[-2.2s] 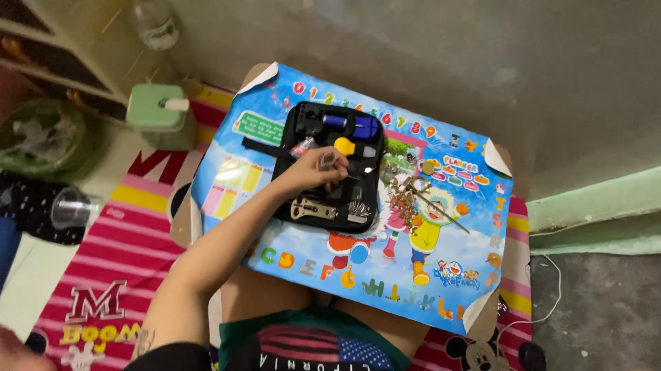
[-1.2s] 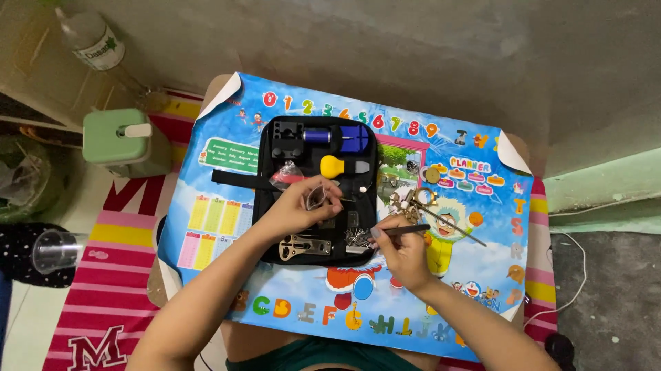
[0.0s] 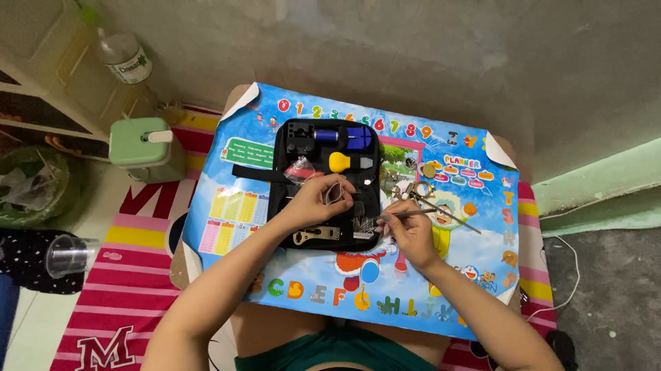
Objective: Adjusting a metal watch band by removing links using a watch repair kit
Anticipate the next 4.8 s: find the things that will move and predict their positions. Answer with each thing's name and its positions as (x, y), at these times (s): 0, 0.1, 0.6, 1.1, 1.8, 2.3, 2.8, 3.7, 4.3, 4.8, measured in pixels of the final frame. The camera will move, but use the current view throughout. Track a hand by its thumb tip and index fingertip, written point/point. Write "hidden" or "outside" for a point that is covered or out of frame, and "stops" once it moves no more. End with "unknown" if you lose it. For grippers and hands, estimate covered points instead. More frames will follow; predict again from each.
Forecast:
metal tweezers: (407, 214) (404, 215) (405, 216) (386, 190) (407, 207) (400, 209) (407, 202) (407, 210) (401, 211) (397, 212)
right hand: (385, 211)/(386, 217) (383, 214)/(384, 219) (386, 214)/(385, 220) (358, 188)/(359, 195) (384, 207)/(385, 208) (376, 205)/(379, 209) (385, 204)/(386, 208) (383, 206)/(385, 210) (379, 207)/(379, 213) (377, 209)/(377, 213)

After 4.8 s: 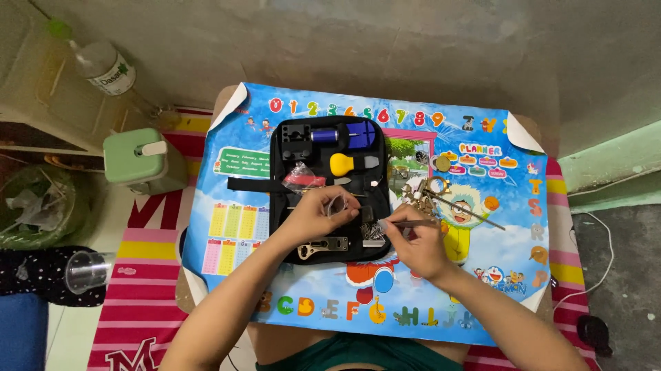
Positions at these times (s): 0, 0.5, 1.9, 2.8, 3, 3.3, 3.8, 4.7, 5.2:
small clear plastic container: (336, 206) (333, 207) (333, 203) (330, 202) (332, 203) (334, 205) (353, 221) (327, 191) (329, 197)
metal tweezers: (409, 224) (403, 226) (413, 213) (414, 212) (414, 215) (415, 216) (402, 243) (412, 230) (411, 227)
left hand: (354, 213)/(356, 206) (353, 216)/(354, 210) (352, 214)/(353, 205) (353, 209)/(353, 205) (354, 215)/(355, 208) (355, 215)/(356, 209) (363, 228)/(365, 215) (356, 192)/(356, 188) (355, 205)/(356, 194)
right hand: (387, 221)/(387, 226) (381, 223)/(380, 230) (390, 216)/(391, 215) (389, 215)/(389, 213) (389, 214)/(388, 216) (390, 218)/(391, 221) (394, 241)/(393, 242) (384, 226)/(384, 227) (386, 222)/(385, 225)

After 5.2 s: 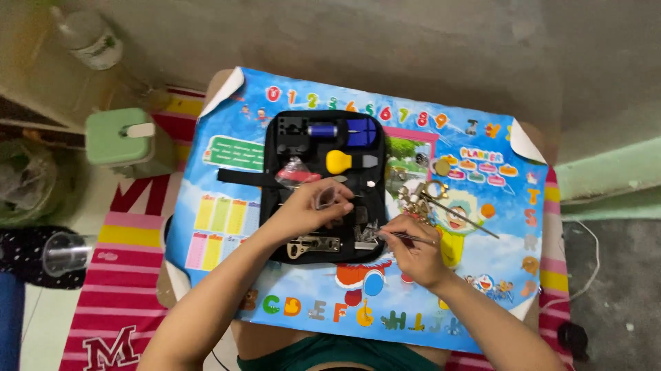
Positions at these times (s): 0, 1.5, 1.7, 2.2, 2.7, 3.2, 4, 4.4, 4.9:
small clear plastic container: (323, 199) (343, 220) (341, 220) (340, 214) stops
left hand: (350, 210)/(352, 197) (357, 229)/(360, 218) (356, 228)/(359, 217) (352, 224)/(354, 205) (355, 224)/(354, 206) (353, 223)/(346, 206) (349, 223)/(343, 210) stops

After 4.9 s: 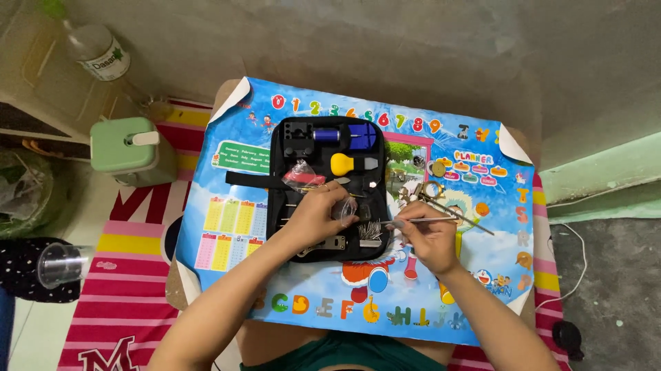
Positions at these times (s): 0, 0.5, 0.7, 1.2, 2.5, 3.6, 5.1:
metal tweezers: (418, 221) (406, 203) (411, 202) (413, 199) (409, 203) (426, 204) (416, 212)
right hand: (395, 217)/(395, 223) (385, 205)/(383, 203) (388, 201)/(388, 203) (387, 208)/(388, 207) (387, 208)/(392, 203) (390, 198)/(399, 195) (403, 207)/(406, 215)

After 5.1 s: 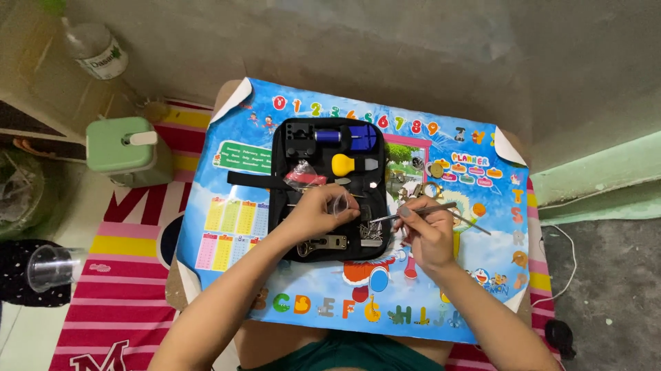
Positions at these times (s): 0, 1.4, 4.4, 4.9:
metal tweezers: (415, 212) (407, 223) hidden hidden
right hand: (402, 208)/(405, 216) (382, 222)/(383, 224) unknown

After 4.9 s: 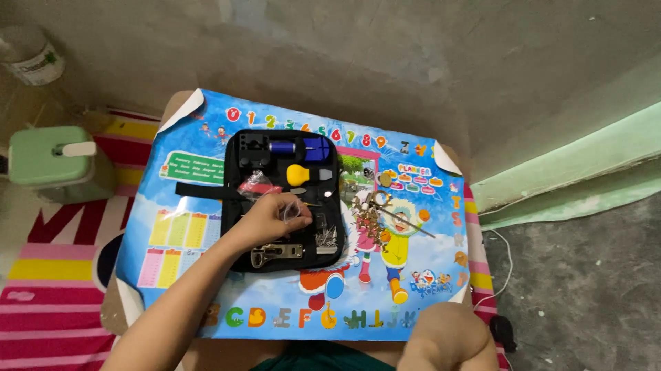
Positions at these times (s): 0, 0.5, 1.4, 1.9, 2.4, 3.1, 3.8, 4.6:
metal tweezers: hidden (368, 320) (355, 218) (355, 224) (362, 216) (367, 219) (361, 221) (360, 217)
left hand: (307, 223)/(306, 219) (305, 225)/(303, 221) (304, 221)/(304, 217) (306, 220)/(306, 216) (308, 225)/(308, 222) (305, 220)/(305, 215) (306, 219)/(306, 215) (308, 211)/(300, 181)

